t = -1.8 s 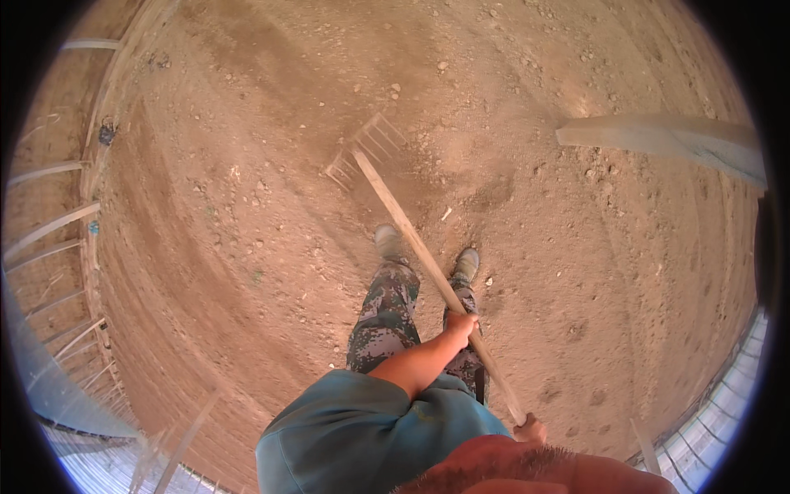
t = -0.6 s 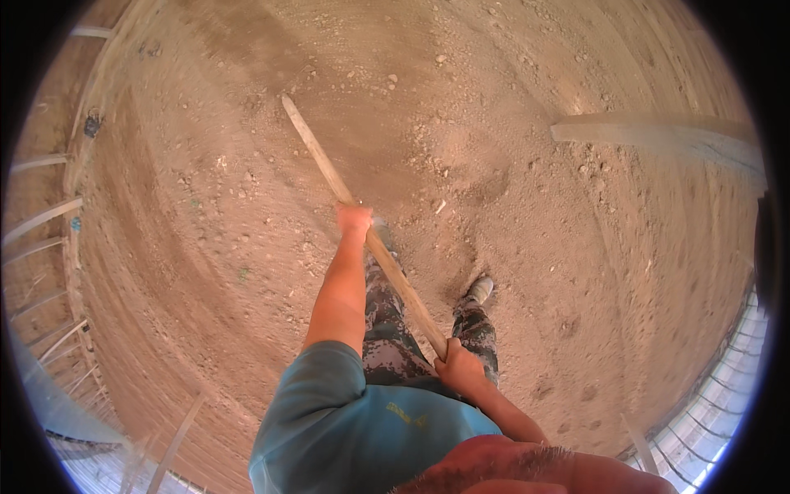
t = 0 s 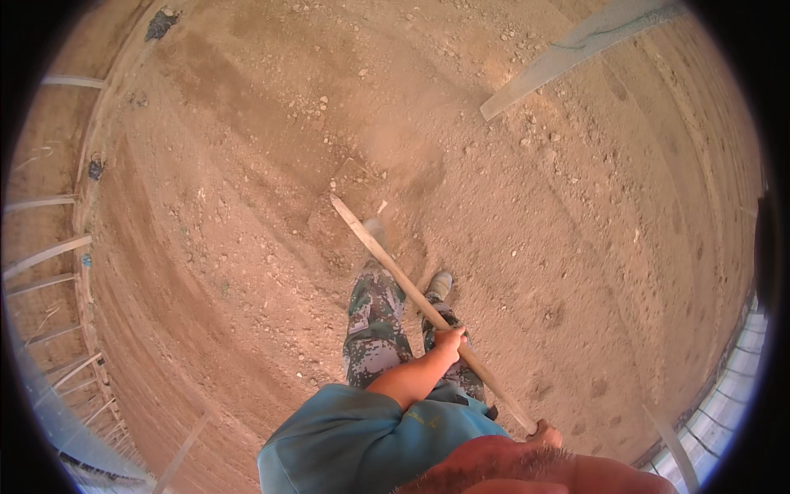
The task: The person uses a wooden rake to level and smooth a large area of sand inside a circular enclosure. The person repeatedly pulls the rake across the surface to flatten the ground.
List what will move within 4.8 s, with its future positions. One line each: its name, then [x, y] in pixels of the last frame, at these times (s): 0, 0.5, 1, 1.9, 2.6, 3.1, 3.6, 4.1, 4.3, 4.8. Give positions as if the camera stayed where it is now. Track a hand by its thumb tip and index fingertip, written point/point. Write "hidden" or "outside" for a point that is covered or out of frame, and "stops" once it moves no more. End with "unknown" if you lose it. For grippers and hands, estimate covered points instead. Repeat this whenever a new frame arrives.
wooden-handled rake: [397, 274] [337, 171] [309, 84] [464, 235] [412, 92] [388, 34] [456, 123] [508, 268] [508, 309] [404, 254]
left hand: [463, 324]/[454, 326] [394, 203]/[391, 206] [344, 107]/[336, 112] [496, 262]/[482, 264] [431, 121]/[426, 124] [414, 61]/[411, 66] [465, 151]/[463, 156] [530, 292]/[518, 295] [543, 339]/[527, 340] [436, 263]/[431, 265]
right hand: [531, 434]/[537, 428] [483, 314]/[487, 304] [370, 155]/[380, 151] [576, 375]/[578, 368] [529, 219]/[528, 211] [461, 93]/[466, 100] [558, 289]/[561, 286] [584, 410]/[586, 405] [584, 439]/[588, 435] [509, 373]/[513, 362]

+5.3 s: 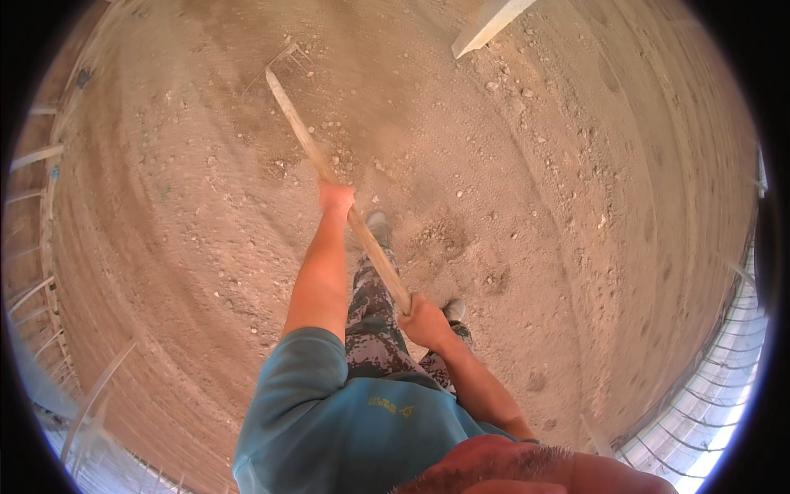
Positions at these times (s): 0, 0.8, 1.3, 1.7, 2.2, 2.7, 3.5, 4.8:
wooden-handled rake: [315, 154] [454, 322] [357, 237] [273, 210] [336, 260] [458, 345] [493, 239] [525, 327]
left hand: [347, 187]/[332, 185] [491, 372]/[477, 368] [392, 258]/[386, 258] [307, 228]/[290, 221] [365, 274]/[345, 266] [470, 348]/[464, 350] [494, 252]/[490, 254] [512, 324]/[504, 323]
right hand: [402, 315]/[413, 306] [514, 452]/[518, 448] [433, 375]/[440, 367] [319, 304]/[329, 303] [423, 400]/[432, 393] [517, 437]/[520, 431] [534, 365]/[536, 356] [537, 431]/[536, 423]

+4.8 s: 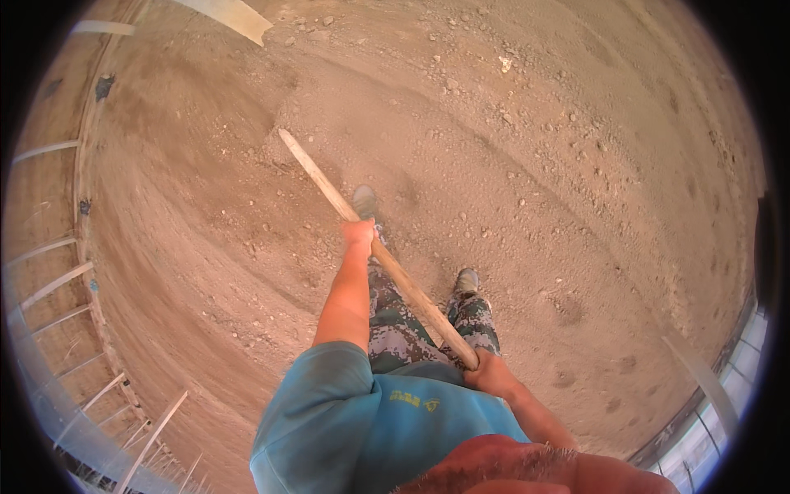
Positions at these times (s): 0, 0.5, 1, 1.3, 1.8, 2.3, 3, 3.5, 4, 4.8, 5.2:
wooden-handled rake: [341, 205] [407, 295] [240, 205] [216, 191] [280, 238] [413, 305] [370, 305] [280, 323] [384, 349] [504, 334] [415, 232]
left hand: [371, 218]/[362, 222] [465, 327]/[448, 327] [283, 206]/[279, 208] [259, 195]/[251, 197] [334, 244]/[320, 245] [461, 314]/[443, 316] [416, 316]/[409, 315] [320, 322]/[305, 319] [416, 342]/[401, 342] [541, 344]/[533, 345] [440, 231]/[438, 234]
right hand: [466, 372]/[470, 359] [544, 435]/[550, 428] [358, 307]/[372, 298] [267, 251]/[282, 249] [395, 358]/[409, 345] [540, 419]/[545, 409] [494, 418]/[503, 409] [358, 388]/[367, 379] [501, 439]/[508, 429] [606, 414]/[609, 406] [544, 329]/[546, 317]

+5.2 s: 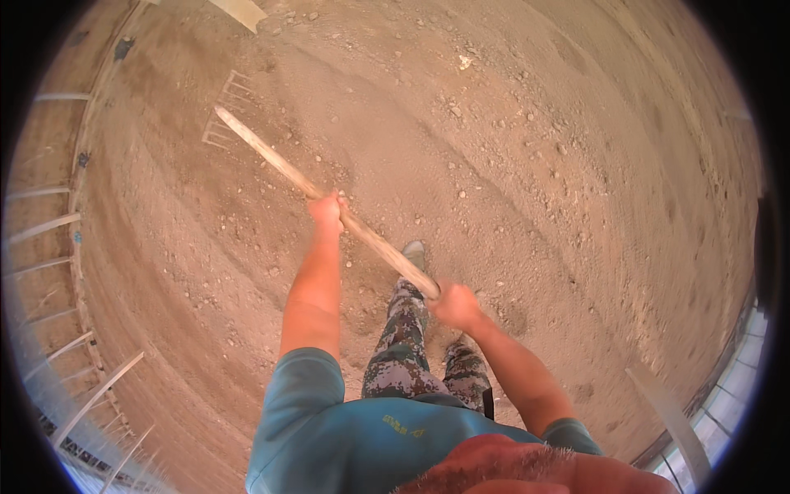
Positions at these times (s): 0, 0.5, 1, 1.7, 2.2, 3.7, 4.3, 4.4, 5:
wooden-handled rake: [299, 180] [289, 107] [352, 180] [472, 345] [397, 320] [477, 381] [430, 382] [397, 379] [335, 379]
left hand: [336, 191]/[335, 194] [331, 119]/[331, 126] [380, 200]/[376, 203] [508, 362]/[499, 365] [429, 323]/[427, 326] [508, 387]/[499, 389] [466, 388]/[464, 388] [429, 376]/[428, 378] [364, 377]/[347, 372]
right hand: [429, 301]/[436, 290] [344, 164]/[357, 176] [465, 354]/[475, 346] [573, 456]/[576, 450] [520, 427]/[524, 418] [558, 464]/[562, 457] [528, 456]/[532, 449] [492, 451]/[496, 442] [409, 451]/[415, 442]

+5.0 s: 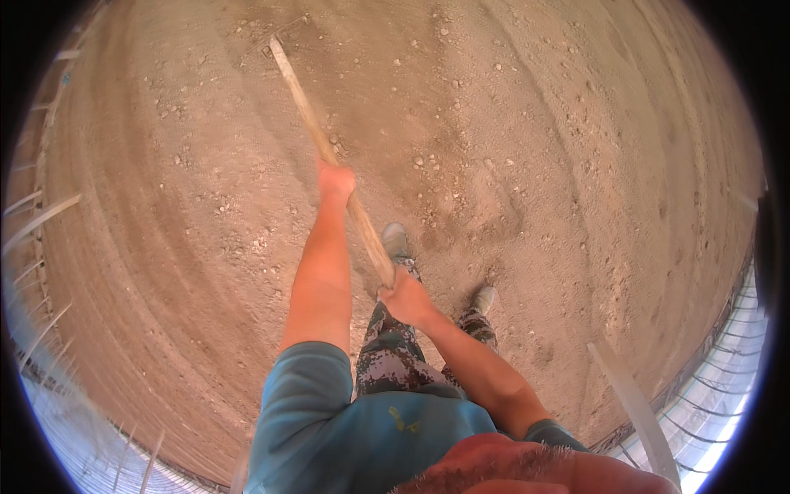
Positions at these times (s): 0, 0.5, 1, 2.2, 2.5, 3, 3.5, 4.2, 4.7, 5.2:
wooden-handled rake: [318, 136] [426, 249] [502, 336] [567, 50] [565, 82] [579, 186] [554, 304] [531, 232] [508, 236] [530, 332]
left hand: [346, 170]/[324, 162] [440, 264]/[421, 261] [520, 357]/[518, 363] [572, 83]/[563, 84] [556, 108]/[543, 107] [555, 205]/[549, 205] [551, 326]/[540, 323] [523, 243]/[516, 241] [507, 254]/[488, 238] [529, 334]/[519, 331]
right hand: [384, 289]/[395, 280] [501, 405]/[506, 397] [552, 444]/[555, 440] [592, 121]/[592, 132] [608, 202]/[604, 204] [597, 370]/[597, 364] [567, 437]/[567, 433] [556, 367]/[559, 354] [537, 357]/[540, 346] [550, 431]/[552, 424]

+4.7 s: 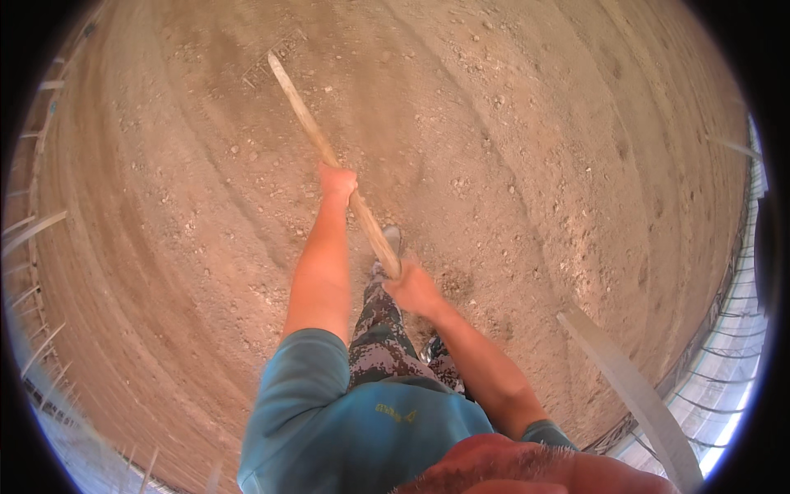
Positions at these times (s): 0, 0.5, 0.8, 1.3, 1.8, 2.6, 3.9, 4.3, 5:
wooden-handled rake: [318, 140] [412, 270] [444, 328] [414, 308] [295, 267] [434, 372] [530, 189] [521, 230] [525, 366]
left hand: [351, 173]/[332, 162] [433, 285]/[419, 282] [473, 353]/[457, 352] [444, 341]/[441, 345] [326, 281]/[309, 272] [444, 369]/[429, 367] [530, 198]/[519, 194] [511, 238]/[502, 237] [521, 370]/[511, 367]
right hand: [387, 281]/[399, 272] [485, 417]/[488, 407] [503, 450]/[507, 444] [479, 439]/[484, 432] [353, 365]/[360, 359] [497, 457]/[500, 450] [551, 267]/[548, 265] [551, 355]/[551, 349] [539, 454]/[540, 447]

